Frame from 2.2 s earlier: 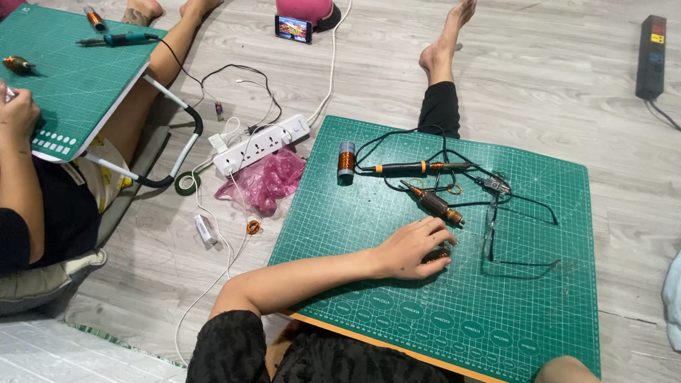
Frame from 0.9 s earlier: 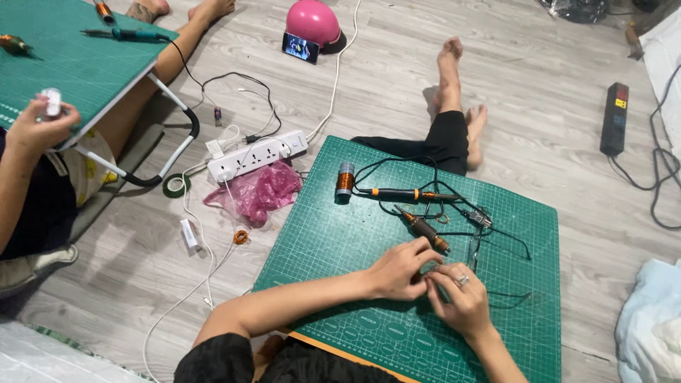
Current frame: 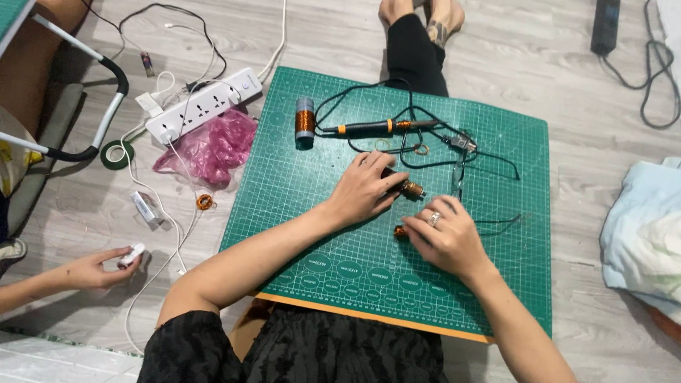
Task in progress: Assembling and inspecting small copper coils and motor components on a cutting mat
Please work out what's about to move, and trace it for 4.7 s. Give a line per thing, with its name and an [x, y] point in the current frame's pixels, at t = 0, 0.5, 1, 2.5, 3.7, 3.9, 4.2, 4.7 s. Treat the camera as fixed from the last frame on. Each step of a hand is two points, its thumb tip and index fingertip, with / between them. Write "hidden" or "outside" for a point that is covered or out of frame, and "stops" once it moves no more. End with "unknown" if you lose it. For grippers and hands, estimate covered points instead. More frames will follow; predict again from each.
right hand: [405, 222]/[406, 220] [419, 202]/[422, 195] [418, 205]/[417, 198] [417, 216]/[412, 211] [400, 193]/[415, 161] [401, 188]/[411, 164] [401, 188]/[405, 172] [403, 186]/[403, 184]

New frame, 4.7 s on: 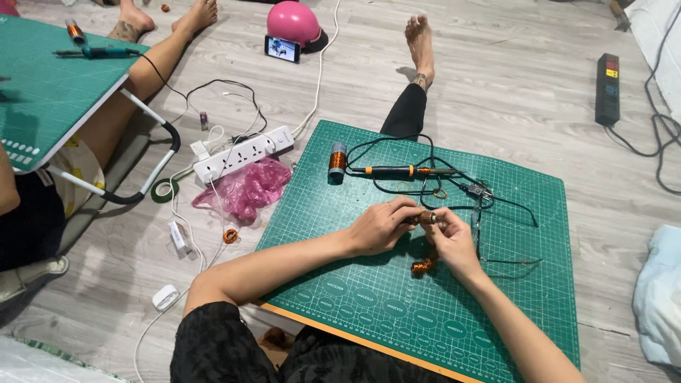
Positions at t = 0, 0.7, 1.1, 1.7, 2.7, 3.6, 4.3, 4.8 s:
motor armature with copper windings: [413, 218] [409, 233] [404, 229] [405, 215] [409, 232] [404, 237] [403, 231] [404, 211]
small copper wire coil: [422, 266] [422, 266] [422, 266] [422, 266] [422, 266] [422, 266] [421, 249] [434, 238]
left hand: [412, 225]/[422, 212] [410, 239]/[422, 233] [411, 243]/[412, 225] [411, 224]/[412, 214] [410, 239]/[415, 231] [411, 247]/[417, 233] [413, 237]/[421, 222] [410, 219]/[415, 202]

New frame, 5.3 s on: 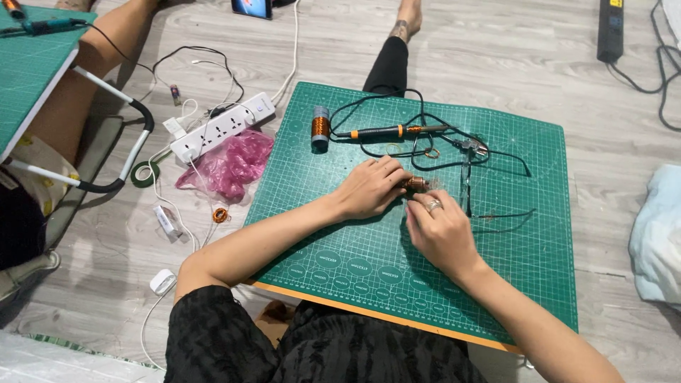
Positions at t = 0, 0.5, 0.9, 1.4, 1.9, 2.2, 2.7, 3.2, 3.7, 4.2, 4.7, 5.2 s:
motor armature with copper windings: [401, 183] [398, 184] [399, 180] [393, 184] [396, 181] [393, 182] [386, 167] stops
small copper wire coil: [425, 187] [421, 177] [421, 177] [421, 177] [421, 177] [421, 177] [421, 177] [425, 168] stops
black-framed eyeglasses: [467, 177] [467, 177] [467, 177] [467, 177] [471, 171] [475, 152] [476, 134] [470, 134] [491, 126] [479, 131] [475, 134] [459, 143]
left hand: [407, 189]/[408, 179] [404, 195]/[407, 181] [402, 194]/[403, 180] [391, 194]/[394, 186] [395, 189]/[400, 184] [400, 190]/[403, 180] [416, 199]/[430, 160] [388, 192]/[423, 180] [410, 263]/[439, 274] [408, 225]/[421, 176] [390, 260]/[387, 265] [416, 198]/[420, 189]
right hand: [410, 207]/[410, 205] [506, 225]/[490, 215] [522, 187]/[507, 165] [531, 182]/[505, 173] [499, 214]/[487, 204] [512, 169]/[517, 139] [487, 167]/[509, 150] [459, 180]/[459, 168] [477, 163]/[479, 160] [471, 170]/[477, 165] [459, 181]/[468, 171] [451, 186]/[449, 193]

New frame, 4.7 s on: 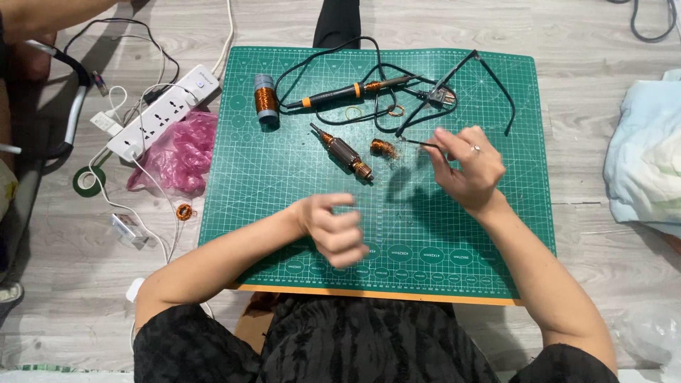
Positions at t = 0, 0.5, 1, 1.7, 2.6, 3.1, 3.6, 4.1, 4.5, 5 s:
black-framed eyeglasses: [437, 89] [421, 102] [412, 125] [419, 161] [403, 148] [369, 112] [389, 121] [397, 130] [400, 134] [379, 139]
left hand: [364, 242]/[361, 249] [382, 171]/[385, 160] [382, 173]/[382, 167] [376, 183]/[374, 175] [358, 169]/[364, 174] [342, 167]/[351, 170] [362, 175]/[363, 173] [371, 181]/[374, 179] [370, 178]/[374, 175] [372, 192]/[386, 147]
right hand: [426, 146]/[434, 133] [418, 153]/[416, 162] [402, 172]/[402, 179] [398, 186]/[418, 190] [392, 191]/[409, 201] [385, 200]/[388, 200] [386, 192]/[388, 182] [374, 186]/[376, 186] [375, 188]/[374, 186] [376, 191]/[373, 194]

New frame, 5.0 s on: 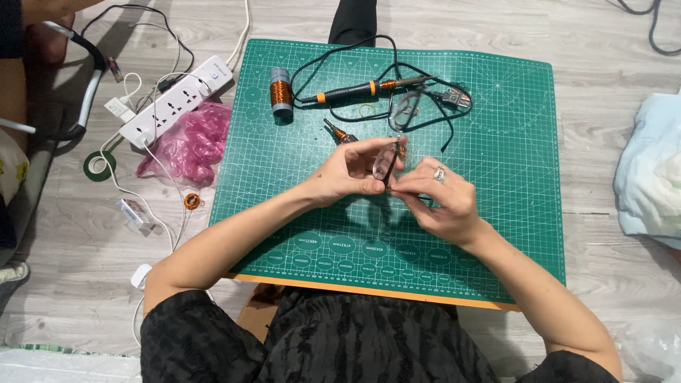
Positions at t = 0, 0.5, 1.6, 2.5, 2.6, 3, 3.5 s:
black-framed eyeglasses: [398, 135] [394, 144] [325, 90] [389, 217] [392, 223] [399, 205] [467, 44]
left hand: [386, 189]/[402, 144] [383, 203]/[404, 141] [323, 175]/[342, 89] [369, 310]/[440, 242] [368, 316]/[441, 252] [369, 287]/[430, 213] [379, 101]/[367, 36]
right hand: [391, 188]/[389, 190] [393, 189]/[388, 195] [395, 207]/[402, 199] [385, 200]/[395, 161] [383, 192]/[393, 155] [422, 161]/[420, 158] [544, 75]/[553, 70]

